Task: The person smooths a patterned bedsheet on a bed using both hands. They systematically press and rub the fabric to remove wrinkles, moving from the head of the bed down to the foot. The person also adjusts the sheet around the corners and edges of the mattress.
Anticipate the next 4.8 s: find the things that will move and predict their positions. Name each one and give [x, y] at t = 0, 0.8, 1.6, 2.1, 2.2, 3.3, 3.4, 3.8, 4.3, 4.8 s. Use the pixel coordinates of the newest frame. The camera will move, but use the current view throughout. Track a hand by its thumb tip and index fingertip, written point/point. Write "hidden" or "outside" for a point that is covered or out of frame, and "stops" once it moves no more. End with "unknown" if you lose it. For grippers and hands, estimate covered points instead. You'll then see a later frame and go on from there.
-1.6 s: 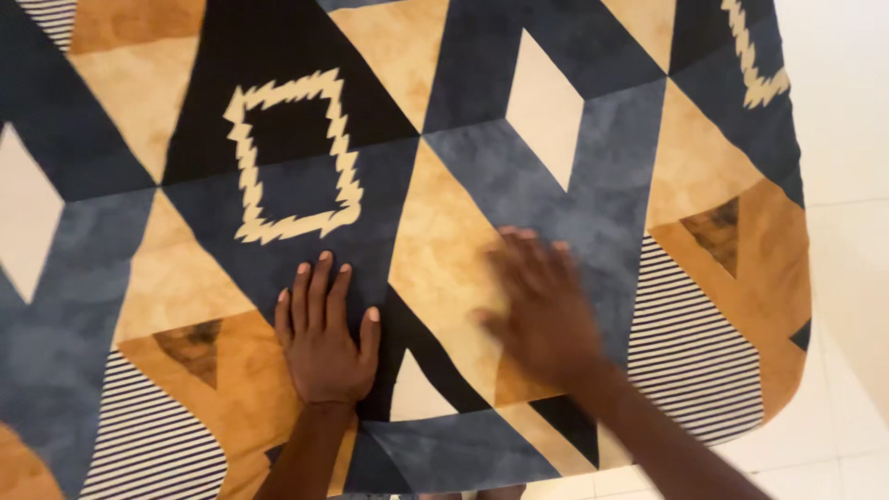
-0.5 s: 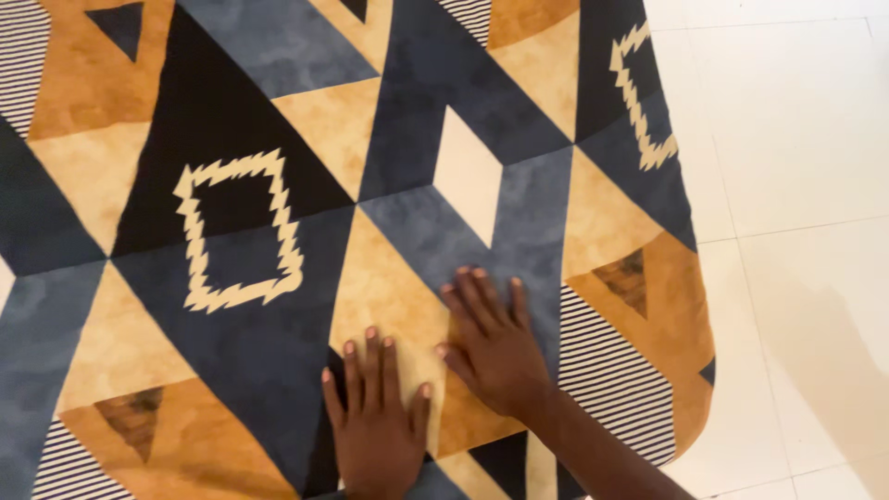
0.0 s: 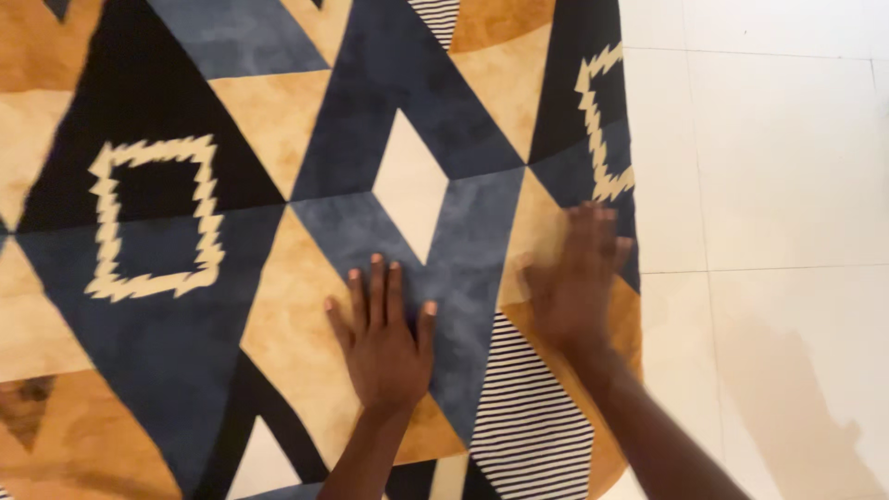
geometric patterned bedsheet: [320, 250] [379, 224] [326, 195] [326, 157] [326, 157] [397, 76] [400, 90] [377, 140] [344, 169] [354, 149]
left hand: [425, 308]/[388, 269] [423, 302]/[396, 263] [422, 302]/[395, 266] [425, 262]/[391, 232] [434, 237]/[394, 207] [455, 196]/[409, 165] [455, 195]/[409, 165] [455, 196]/[408, 165] [455, 194]/[408, 167] [433, 195]/[408, 176]
right hand: [516, 265]/[570, 214] [534, 273]/[527, 211] [509, 208]/[541, 154] [530, 148]/[567, 92] [528, 136]/[572, 81] [565, 1]/outside [523, 72]/[528, 10] [516, 63]/outside [516, 68]/[531, 7] [384, 126]/[359, 73]

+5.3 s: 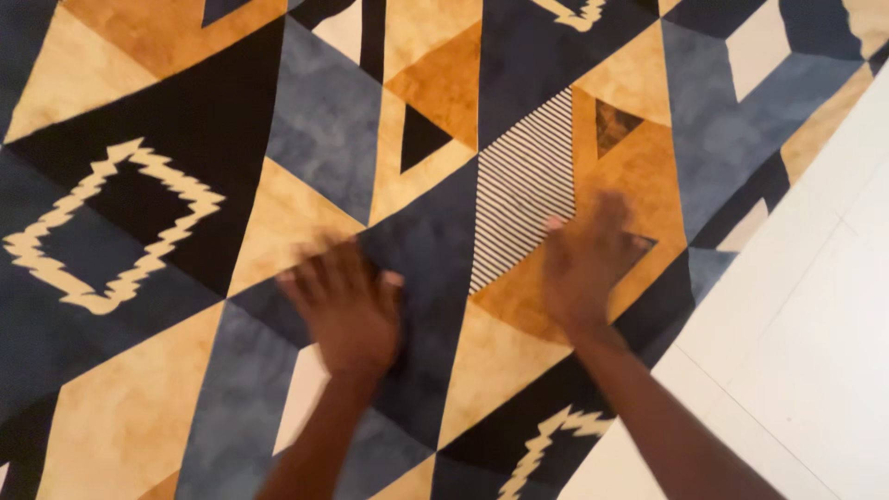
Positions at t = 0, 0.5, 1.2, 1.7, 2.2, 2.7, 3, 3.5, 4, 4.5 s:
geometric patterned bedsheet: [396, 229] [441, 182] [469, 170] [467, 173] [434, 194] [400, 174] [405, 163] [421, 187] [449, 196] [466, 204]
left hand: [397, 278]/[349, 239] [433, 215]/[404, 169] [475, 193]/[448, 158] [460, 202]/[426, 161] [467, 259]/[432, 216] [432, 252]/[394, 206] [433, 252]/[395, 205] [435, 248]/[397, 206] [571, 252]/[536, 205] [640, 287]/[610, 233]
right hand: [547, 226]/[601, 197] [603, 176]/[657, 145] [679, 135]/[742, 116] [554, 255]/[584, 197] [508, 287]/[526, 229] [538, 315]/[561, 260] [633, 277]/[677, 230] [647, 354]/[623, 369] [680, 315]/[687, 320] [636, 354]/[617, 349]

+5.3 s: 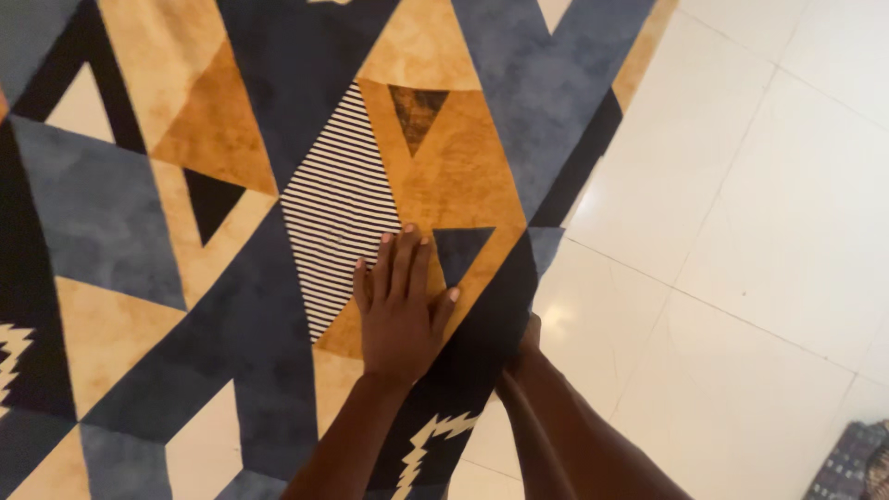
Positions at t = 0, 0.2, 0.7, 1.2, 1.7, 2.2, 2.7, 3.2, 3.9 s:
geometric patterned bedsheet: [285, 236] [290, 228] [311, 180] [300, 96] [310, 72] [323, 83] [326, 43] [337, 10] outside
left hand: [453, 294]/[421, 243] [454, 290]/[421, 241] [412, 260]/[371, 226] [368, 204]/[311, 180] [367, 200]/[312, 177] [327, 163]/[267, 145] [276, 62]/[210, 45] [278, 69]/[211, 51] outside
right hand: [502, 306]/[486, 300] [518, 297]/[507, 292] [426, 223]/[431, 156] [393, 160]/[399, 88] outside outside outside [302, 6]/outside outside

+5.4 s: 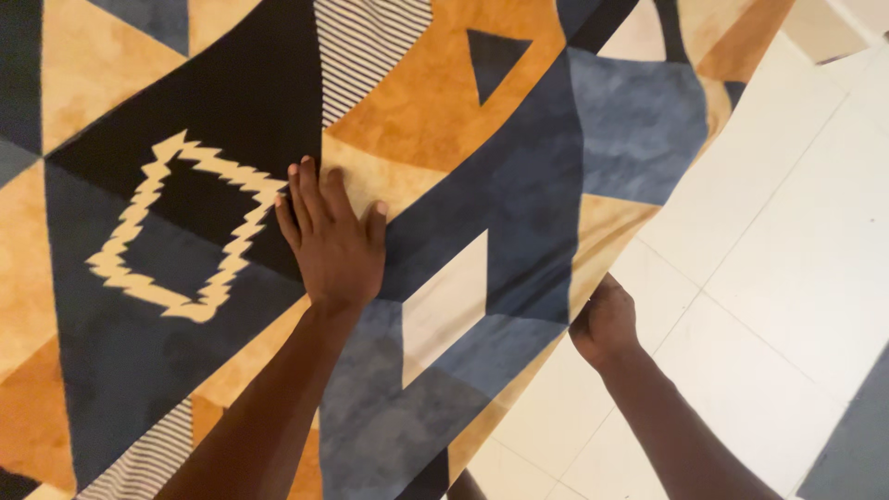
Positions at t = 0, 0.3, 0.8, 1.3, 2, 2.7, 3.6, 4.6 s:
geometric patterned bedsheet: [347, 229] [333, 236] [321, 234] [282, 169] [289, 151] [334, 113] [440, 13] outside
left hand: [381, 204]/[335, 168] [374, 207]/[331, 162] [368, 210]/[327, 165] [401, 240]/[361, 181] [248, 208]/[185, 160] [339, 132]/[295, 79] outside outside
right hand: [587, 269]/[572, 256] [600, 264]/[591, 265] [548, 272]/[555, 263] [382, 197]/[377, 133] [391, 147]/[394, 77] [430, 87]/[443, 15] outside outside

